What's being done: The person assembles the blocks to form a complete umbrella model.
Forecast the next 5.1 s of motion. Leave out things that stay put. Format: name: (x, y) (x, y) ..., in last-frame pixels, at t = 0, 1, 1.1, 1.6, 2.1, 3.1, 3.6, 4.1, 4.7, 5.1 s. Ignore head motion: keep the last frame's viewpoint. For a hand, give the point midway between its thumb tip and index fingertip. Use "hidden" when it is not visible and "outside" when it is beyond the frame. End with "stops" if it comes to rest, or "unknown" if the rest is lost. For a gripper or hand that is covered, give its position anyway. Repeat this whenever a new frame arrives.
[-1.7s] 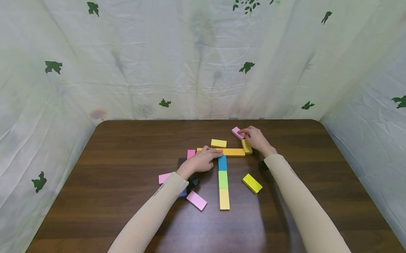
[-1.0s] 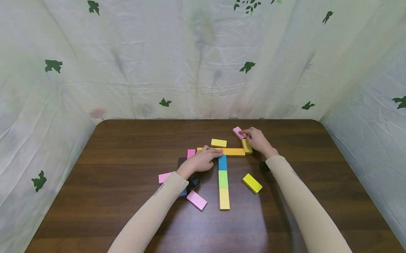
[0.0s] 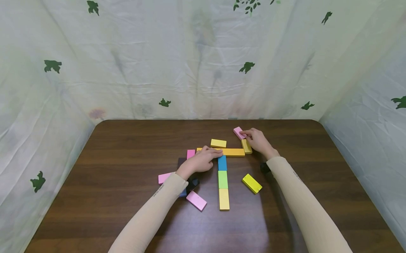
bright yellow block: (252, 183) (252, 183) (252, 183) (252, 183) (252, 183) (251, 180) (249, 164) (246, 149) (238, 138) (234, 132)
right hand: (238, 135) (242, 142) (242, 145) (243, 161) (243, 176) (241, 178) (240, 164) (237, 149) (230, 137) (227, 132)

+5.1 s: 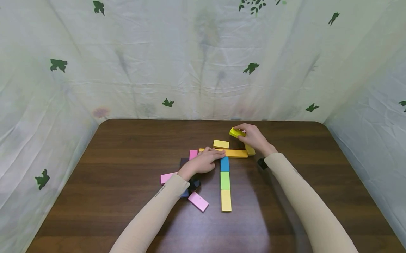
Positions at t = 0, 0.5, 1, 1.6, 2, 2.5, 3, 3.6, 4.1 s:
bright yellow block: (237, 133) (233, 128) (230, 127) (228, 130) (228, 130) (228, 127) stops
right hand: (230, 132) (226, 127) (223, 125) (222, 127) (227, 130) (228, 129) stops

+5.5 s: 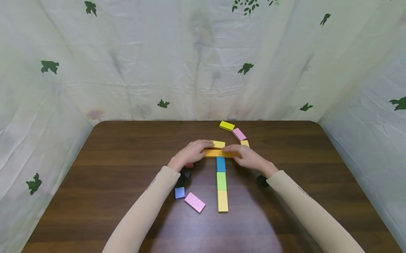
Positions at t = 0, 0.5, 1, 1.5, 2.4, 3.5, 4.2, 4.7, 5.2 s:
pale yellow block: (218, 144) (217, 145) (214, 142) (213, 142) (211, 133) (210, 128) (213, 124) stops
left hand: (204, 148) (205, 148) (203, 146) (205, 143) (204, 133) (205, 133) (207, 130) (207, 130) unknown

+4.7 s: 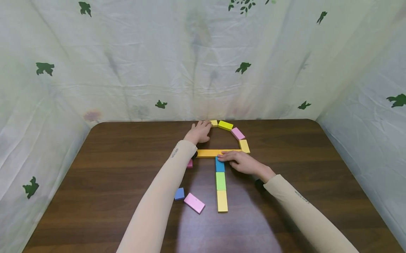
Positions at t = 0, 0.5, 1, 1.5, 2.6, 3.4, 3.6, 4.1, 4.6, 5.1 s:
hot pink block: (190, 164) (190, 164) (190, 164) (190, 164) (190, 164) (188, 159) (187, 157) (187, 151) (190, 144) (194, 138)

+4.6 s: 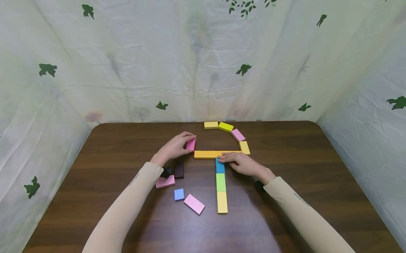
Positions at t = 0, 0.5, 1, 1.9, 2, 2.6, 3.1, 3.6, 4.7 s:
hot pink block: (191, 145) (195, 139) (198, 135) (199, 132) stops
left hand: (188, 143) (193, 138) (195, 135) (195, 137) (194, 138) stops

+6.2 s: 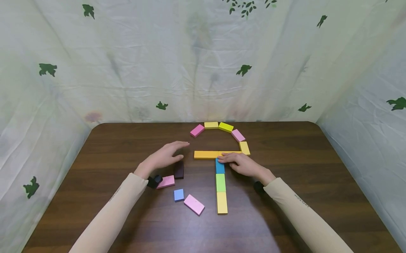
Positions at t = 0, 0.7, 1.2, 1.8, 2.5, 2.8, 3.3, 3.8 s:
dark brown block: (179, 170) (179, 170) (179, 168) (184, 154) (189, 148) (190, 147) stops
left hand: (180, 150) (176, 170) (176, 168) (181, 153) (186, 146) (187, 145) (187, 137) (187, 139)

